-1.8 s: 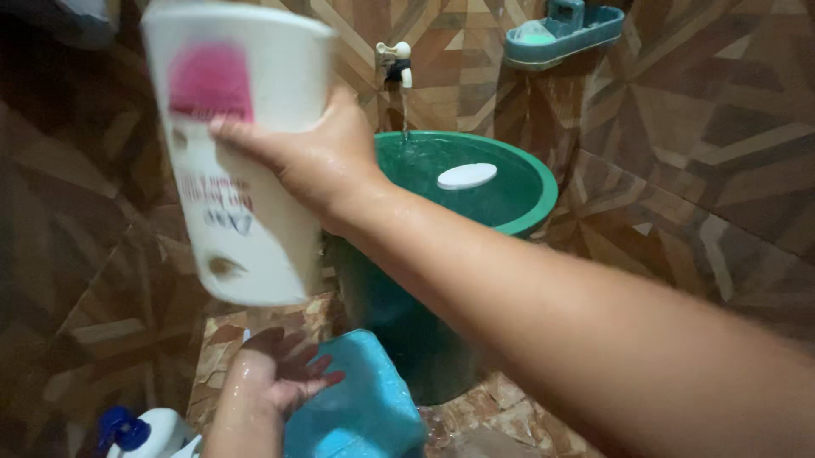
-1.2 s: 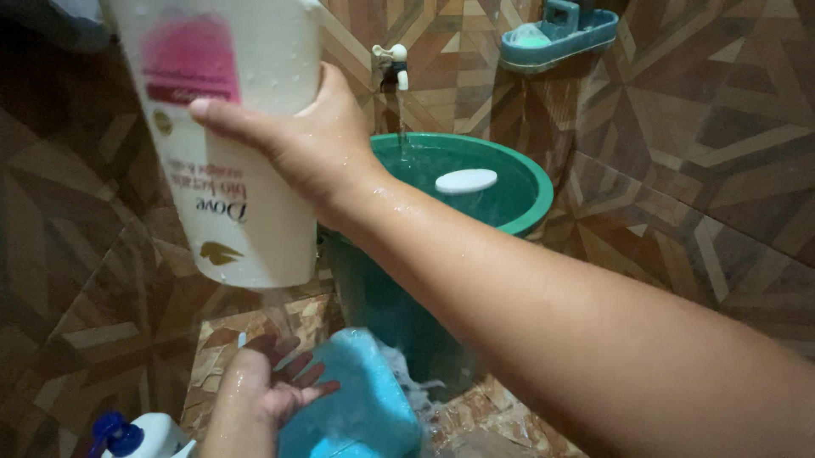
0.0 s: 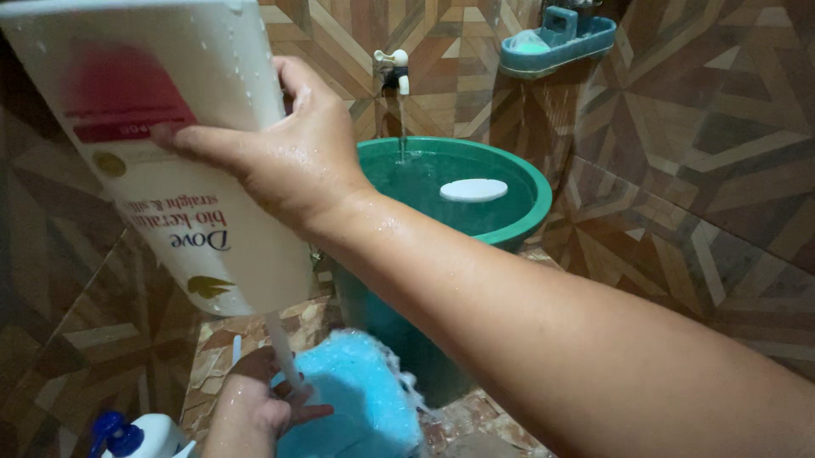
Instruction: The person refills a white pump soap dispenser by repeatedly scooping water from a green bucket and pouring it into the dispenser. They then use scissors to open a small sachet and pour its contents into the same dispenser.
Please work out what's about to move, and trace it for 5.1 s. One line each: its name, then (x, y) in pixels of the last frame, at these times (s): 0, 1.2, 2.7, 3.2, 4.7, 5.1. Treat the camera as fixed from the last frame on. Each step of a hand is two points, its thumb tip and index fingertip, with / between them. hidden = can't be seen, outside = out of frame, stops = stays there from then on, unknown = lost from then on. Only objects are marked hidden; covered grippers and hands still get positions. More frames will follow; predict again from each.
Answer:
white Dove shampoo bottle: (185, 159) (192, 178) (162, 229) (187, 316) (319, 347) (327, 343)
left hand: (277, 346)/(289, 342) (275, 324)/(288, 325) (146, 307)/(151, 282) (123, 312)/(136, 323) (325, 292)/(298, 273) (327, 286)/(300, 270)
right hand: (164, 134)/(229, 81) (174, 156)/(256, 90) (402, 196)/(412, 202) (304, 171)/(281, 192) (416, 190)/(411, 202) (327, 195)/(316, 222)

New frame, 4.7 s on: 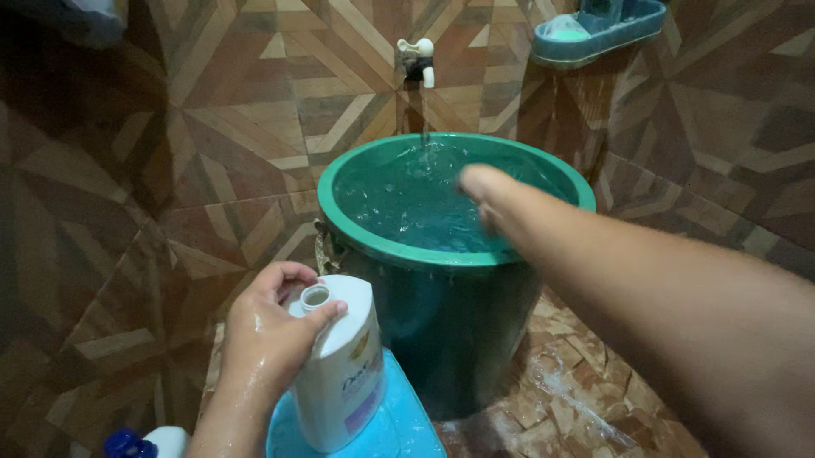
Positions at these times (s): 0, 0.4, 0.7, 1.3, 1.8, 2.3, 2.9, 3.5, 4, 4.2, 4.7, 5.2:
white Dove shampoo bottle: (337, 365) (346, 360) (348, 355) (348, 362) (345, 364) (349, 359) (344, 358) (344, 355) (348, 355) (351, 352) (346, 369) (342, 363)
left hand: (345, 303)/(316, 282) (346, 297)/(317, 278) (352, 294)/(321, 267) (349, 302)/(316, 276) (345, 304)/(326, 307) (353, 295)/(320, 280) (341, 305)/(322, 305) (345, 295)/(315, 282) (345, 293)/(314, 281) (340, 300)/(316, 282) (358, 320)/(336, 307) (360, 306)/(330, 287)
right hand: (441, 191)/(435, 203) (348, 196)/(335, 225) (351, 185)/(357, 209) (326, 210)/(326, 238) (437, 199)/(435, 206) (296, 221)/(298, 247) (423, 189)/(412, 206) (397, 180)/(397, 192) (336, 208)/(334, 237) (324, 226)/(325, 243) (418, 196)/(412, 209) (336, 218)/(342, 233)

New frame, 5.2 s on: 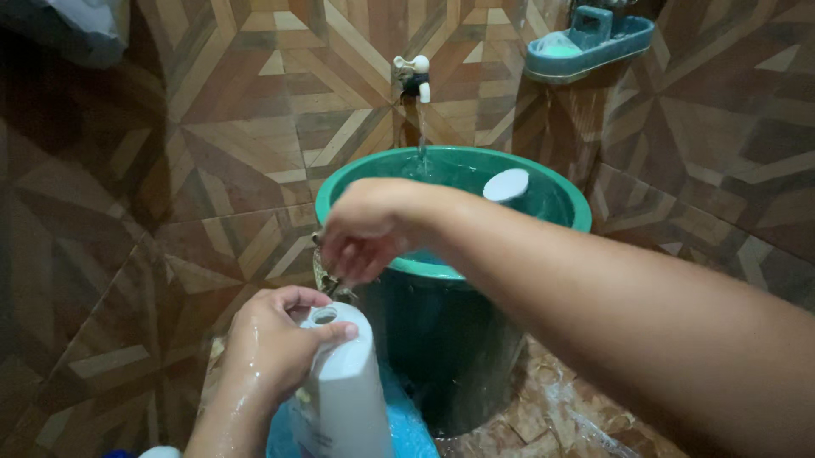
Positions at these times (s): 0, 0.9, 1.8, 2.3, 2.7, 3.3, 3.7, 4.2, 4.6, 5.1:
white Dove shampoo bottle: (340, 391) (336, 388) (342, 385) (330, 382) (329, 386) (327, 385) (329, 391) (216, 321) (220, 270) (268, 211)
left hand: (357, 332)/(327, 313) (337, 328)/(307, 295) (344, 313)/(318, 305) (334, 319)/(315, 291) (336, 314)/(313, 304) (339, 323)/(314, 294) (359, 352)/(311, 302) (197, 293)/(115, 270) (98, 304)/(127, 313) (237, 291)/(295, 293)
right hand: (332, 243)/(339, 257) (330, 235)/(330, 253) (309, 241)/(308, 272) (432, 220)/(426, 233) (297, 257)/(300, 284) (433, 224)/(426, 239) (299, 249)/(300, 272) (343, 230)/(338, 235) (281, 238)/(306, 200) (220, 182)/(285, 70)

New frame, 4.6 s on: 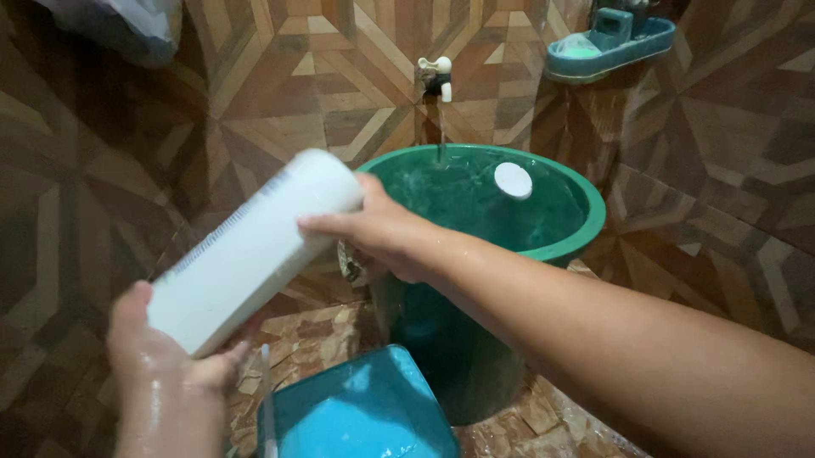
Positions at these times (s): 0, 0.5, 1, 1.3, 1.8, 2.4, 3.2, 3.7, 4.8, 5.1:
white Dove shampoo bottle: (251, 254) (302, 199) (268, 169) (242, 169) (258, 175) (272, 203) (298, 232) (322, 260) (298, 240) (287, 219)
left hand: (142, 281)/(165, 291) (266, 274)/(319, 279) (252, 299)/(287, 311) (245, 309)/(303, 332) (260, 302)/(306, 323) (238, 296)/(297, 276) (248, 300)/(284, 289) (225, 289)/(276, 273) (155, 240)/(213, 247) (147, 225)/(192, 227)
right hand: (309, 225)/(331, 190) (260, 170)/(322, 65) (210, 121)/(276, 9) (180, 129)/outside (208, 169)/(263, 29) (230, 197)/(303, 88) (286, 232)/(269, 106) (302, 262)/(287, 151) (355, 254)/(289, 198) (359, 233)/(287, 194)

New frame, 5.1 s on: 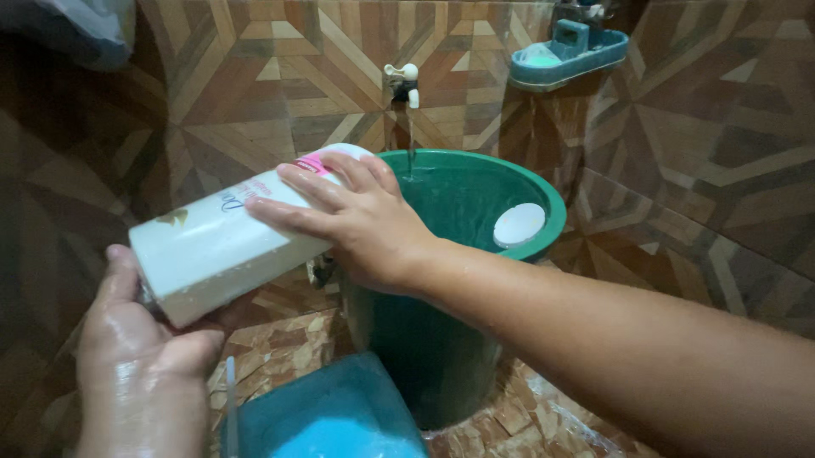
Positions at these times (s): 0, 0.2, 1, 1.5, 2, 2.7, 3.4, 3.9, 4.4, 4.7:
white Dove shampoo bottle: (255, 233) (185, 235) (315, 379) (322, 357) (329, 352) (324, 358) stops
left hand: (101, 243)/(152, 243) (79, 233)/(55, 259) (348, 315)/(288, 306) (332, 293)/(291, 288) (325, 287)/(294, 285) (334, 299)/(298, 286) (334, 301)/(294, 289) (336, 301)/(298, 310) (338, 303)/(298, 310) (338, 302)/(289, 290)
right hand: (330, 246)/(252, 208) (338, 231)/(312, 193) (377, 198)/(363, 208) (366, 193)/(367, 201) (292, 234)/(287, 254) (320, 217)/(311, 231) (427, 204)/(422, 221) (300, 222)/(303, 237) (371, 217)/(357, 232) (288, 225)/(288, 250)

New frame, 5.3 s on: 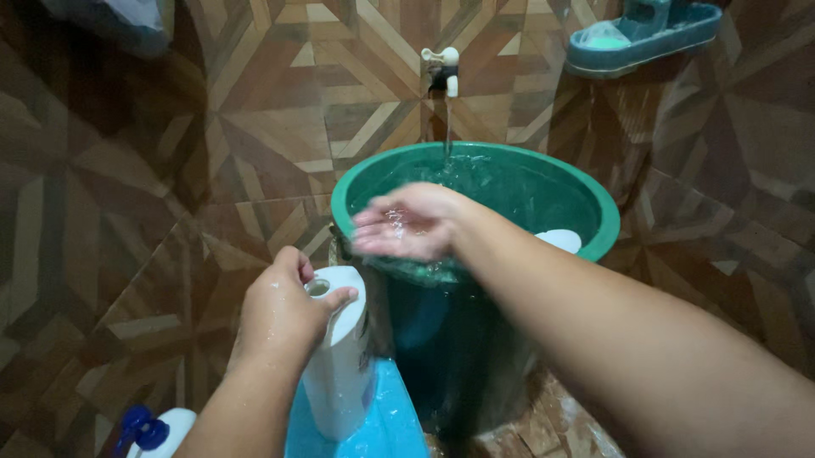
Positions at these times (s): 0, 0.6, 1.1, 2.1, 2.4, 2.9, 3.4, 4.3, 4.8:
white Dove shampoo bottle: (337, 356) (335, 352) (336, 353) (329, 350) (312, 357) (327, 352) (343, 354) (356, 357) (360, 353)
left hand: (355, 296)/(304, 285) (352, 293)/(302, 284) (345, 295)/(310, 278) (325, 301)/(311, 283) (279, 301)/(289, 296) (314, 301)/(302, 287) (337, 308)/(324, 280) (380, 314)/(336, 276) (383, 312)/(336, 275)
right hand: (376, 204)/(362, 223) (416, 204)/(420, 210) (317, 222)/(312, 246) (326, 220)/(332, 230) (430, 227)/(433, 236) (313, 219)/(308, 237) (441, 215)/(429, 228) (421, 215)/(410, 229) (360, 208)/(357, 227)

